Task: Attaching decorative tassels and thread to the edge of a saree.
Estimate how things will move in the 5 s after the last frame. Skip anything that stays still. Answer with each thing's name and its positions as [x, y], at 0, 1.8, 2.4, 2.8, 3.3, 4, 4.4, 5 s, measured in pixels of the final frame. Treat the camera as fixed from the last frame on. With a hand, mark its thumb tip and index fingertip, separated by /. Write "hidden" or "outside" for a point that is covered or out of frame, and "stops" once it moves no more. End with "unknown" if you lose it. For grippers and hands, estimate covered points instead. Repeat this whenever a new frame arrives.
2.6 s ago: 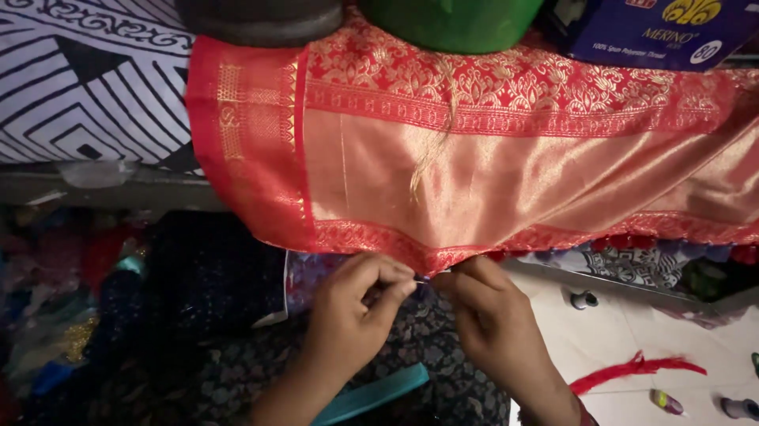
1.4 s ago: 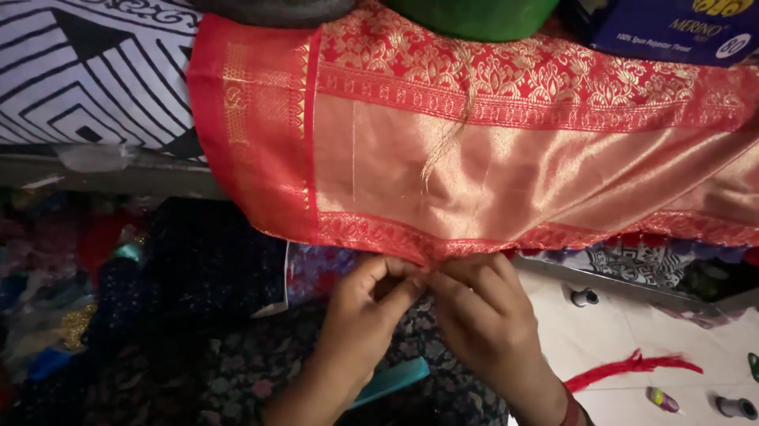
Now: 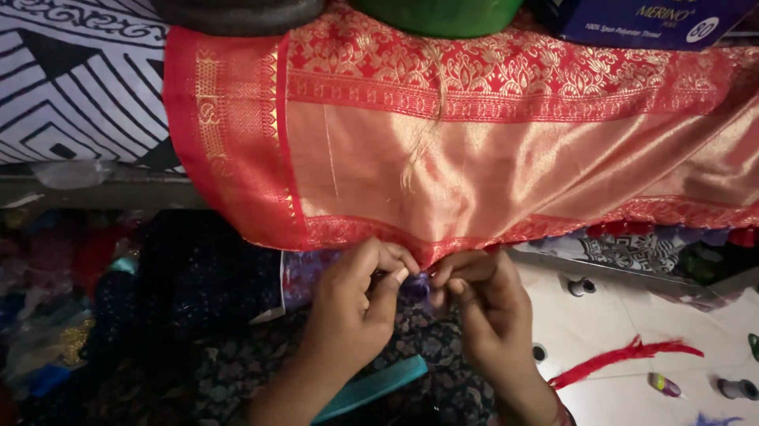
black-handled metal scissors: hidden hidden hidden hidden [527, 327] [485, 288] [474, 287] hidden
red and gold silk saree: [451, 148] [484, 171] [441, 166] [458, 165] [462, 150] [464, 142] stops
left hand: [399, 271]/[398, 269] [405, 268]/[400, 273] [403, 270]/[398, 272] [389, 282]/[383, 287] [424, 254]/[427, 249] [403, 271]/[416, 274] [403, 268]/[411, 278] [360, 288]/[373, 283]

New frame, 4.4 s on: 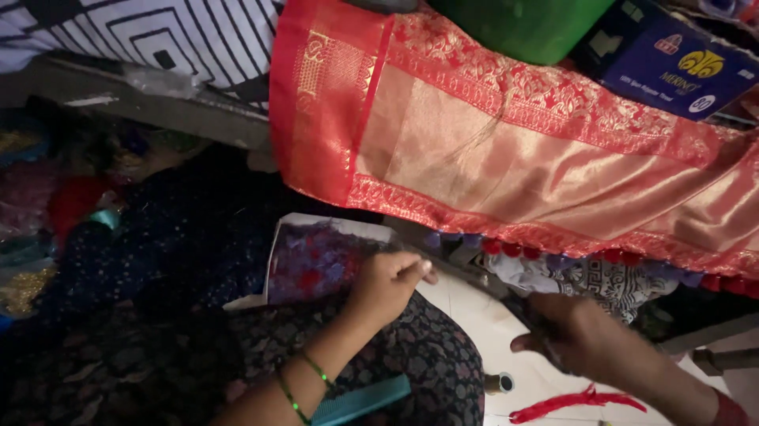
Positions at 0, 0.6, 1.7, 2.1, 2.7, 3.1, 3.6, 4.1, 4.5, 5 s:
black-handled metal scissors: [496, 288] hidden [403, 425] stops
red and gold silk saree: [510, 148] [510, 148] [506, 169] [490, 163] [500, 172] [499, 176] [493, 174] [493, 202] stops
left hand: [427, 264]/[432, 276] [371, 286]/[381, 285] [464, 247]/[477, 266] [463, 248]/[473, 255] [441, 242]/[465, 251] [441, 244]/[467, 262] [465, 275]/[465, 270] [305, 321]/[308, 317] [313, 311]/[326, 313] [325, 313]/[337, 318]

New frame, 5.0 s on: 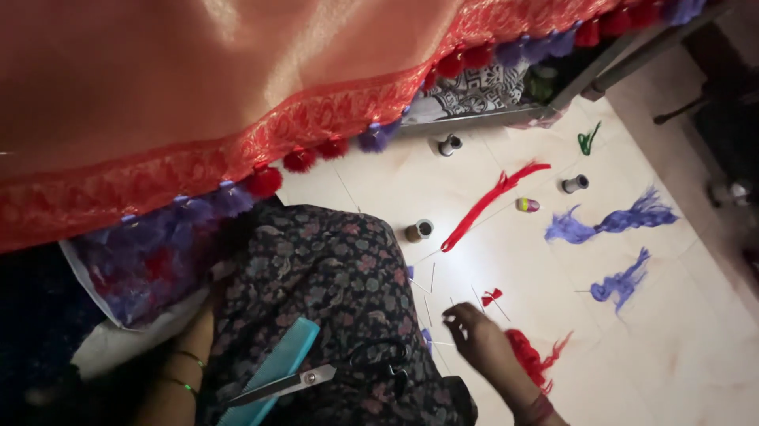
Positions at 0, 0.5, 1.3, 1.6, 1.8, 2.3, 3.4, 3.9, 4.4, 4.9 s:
long red thread bundle on a needle: [491, 198] [491, 198] [491, 198] [491, 198] [491, 198] [493, 198] [499, 282] outside hidden hidden
small purple tassel piece: [410, 272] [410, 272] [410, 272] [444, 258] [445, 275] stops
left hand: [209, 279]/[231, 274] [197, 325]/[219, 319] [206, 347]/[226, 347] [213, 331]/[231, 336] [226, 292]/[243, 301] [228, 280]/[243, 293] [276, 241]/[276, 230] unknown
right hand: [446, 322]/[445, 313] [440, 252]/[434, 241] [416, 314]/[416, 285] [451, 288]/[466, 263] [516, 266]/[529, 256] [442, 259]/[439, 248] [635, 230]/[639, 220] unknown

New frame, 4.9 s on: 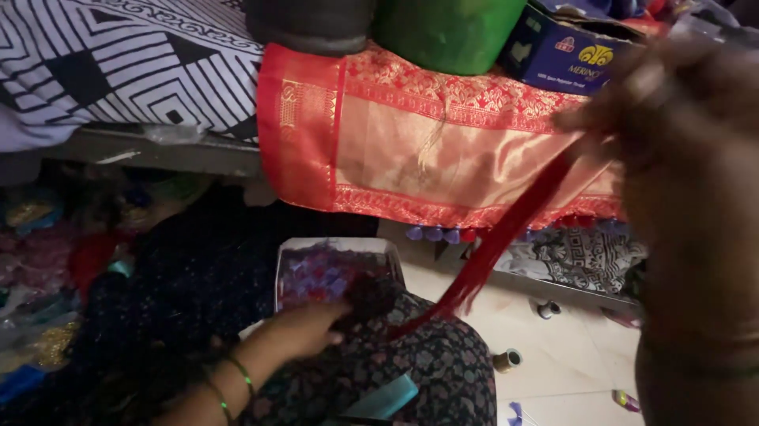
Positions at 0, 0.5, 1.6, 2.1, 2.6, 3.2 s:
long red thread bundle on a needle: [510, 230] [406, 283] [464, 235] [537, 197] [419, 249] [241, 326]
left hand: [344, 334]/[351, 313] [452, 235]/[454, 210] [449, 276]/[444, 271] [385, 314]/[384, 331] [368, 332]/[370, 318] [252, 290]/[266, 288]
right hand: [642, 79]/[619, 96] [484, 200]/[487, 186] [518, 137]/[518, 134] unknown

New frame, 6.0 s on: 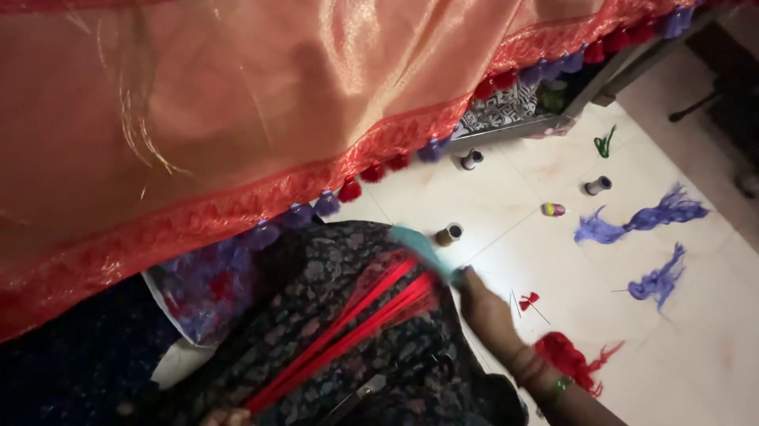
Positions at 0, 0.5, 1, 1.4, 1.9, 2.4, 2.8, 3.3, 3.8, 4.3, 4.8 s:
turquoise plastic comb: [427, 257] [416, 265] [420, 268] [434, 264] [498, 251] [313, 405] [449, 246] [416, 263] [445, 234] [407, 260] [387, 284]
long red thread bundle on a needle: hidden hidden [335, 343] [342, 339] [351, 330] [389, 302] [375, 321] [379, 331] [372, 336] [355, 343] [360, 340]
right hand: [454, 304]/[449, 295] [468, 292]/[467, 285] [461, 294]/[462, 276] [466, 303]/[463, 294] [499, 282]/[495, 283] [364, 419]/[352, 419] [467, 265]/[459, 268] [446, 286]/[452, 276] [465, 268]/[460, 275] [446, 291]/[451, 286] [435, 308]/[432, 296]

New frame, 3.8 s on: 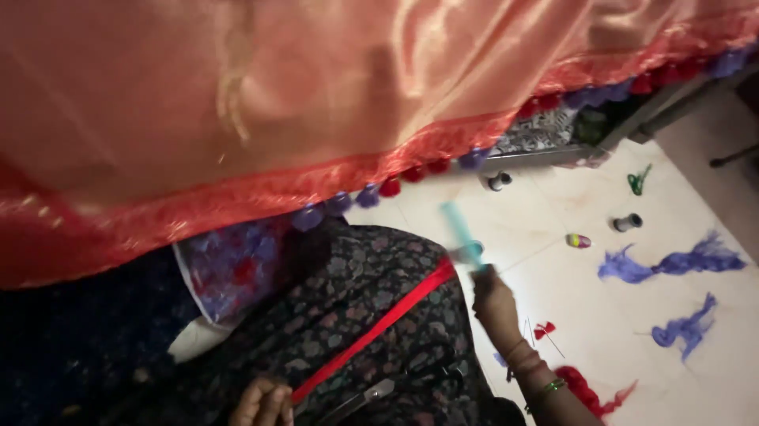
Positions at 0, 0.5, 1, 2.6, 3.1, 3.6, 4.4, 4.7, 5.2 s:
turquoise plastic comb: [465, 240] [425, 259] [402, 280] [444, 243] [404, 325] [354, 385] stops
long red thread bundle on a needle: [377, 330] [360, 335] [366, 332] hidden hidden hidden hidden hidden hidden
red and gold silk saree: [314, 95] [314, 95] [314, 95] [314, 95] [314, 95] [314, 95] [337, 117] [326, 122] [332, 119]
right hand: [480, 277]/[473, 283] [459, 296]/[465, 292] [446, 311]/[445, 298] [470, 268]/[463, 261] [445, 311]/[437, 294] outside [389, 289]/[389, 282] [375, 285]/[363, 283] [369, 292]/[361, 278]

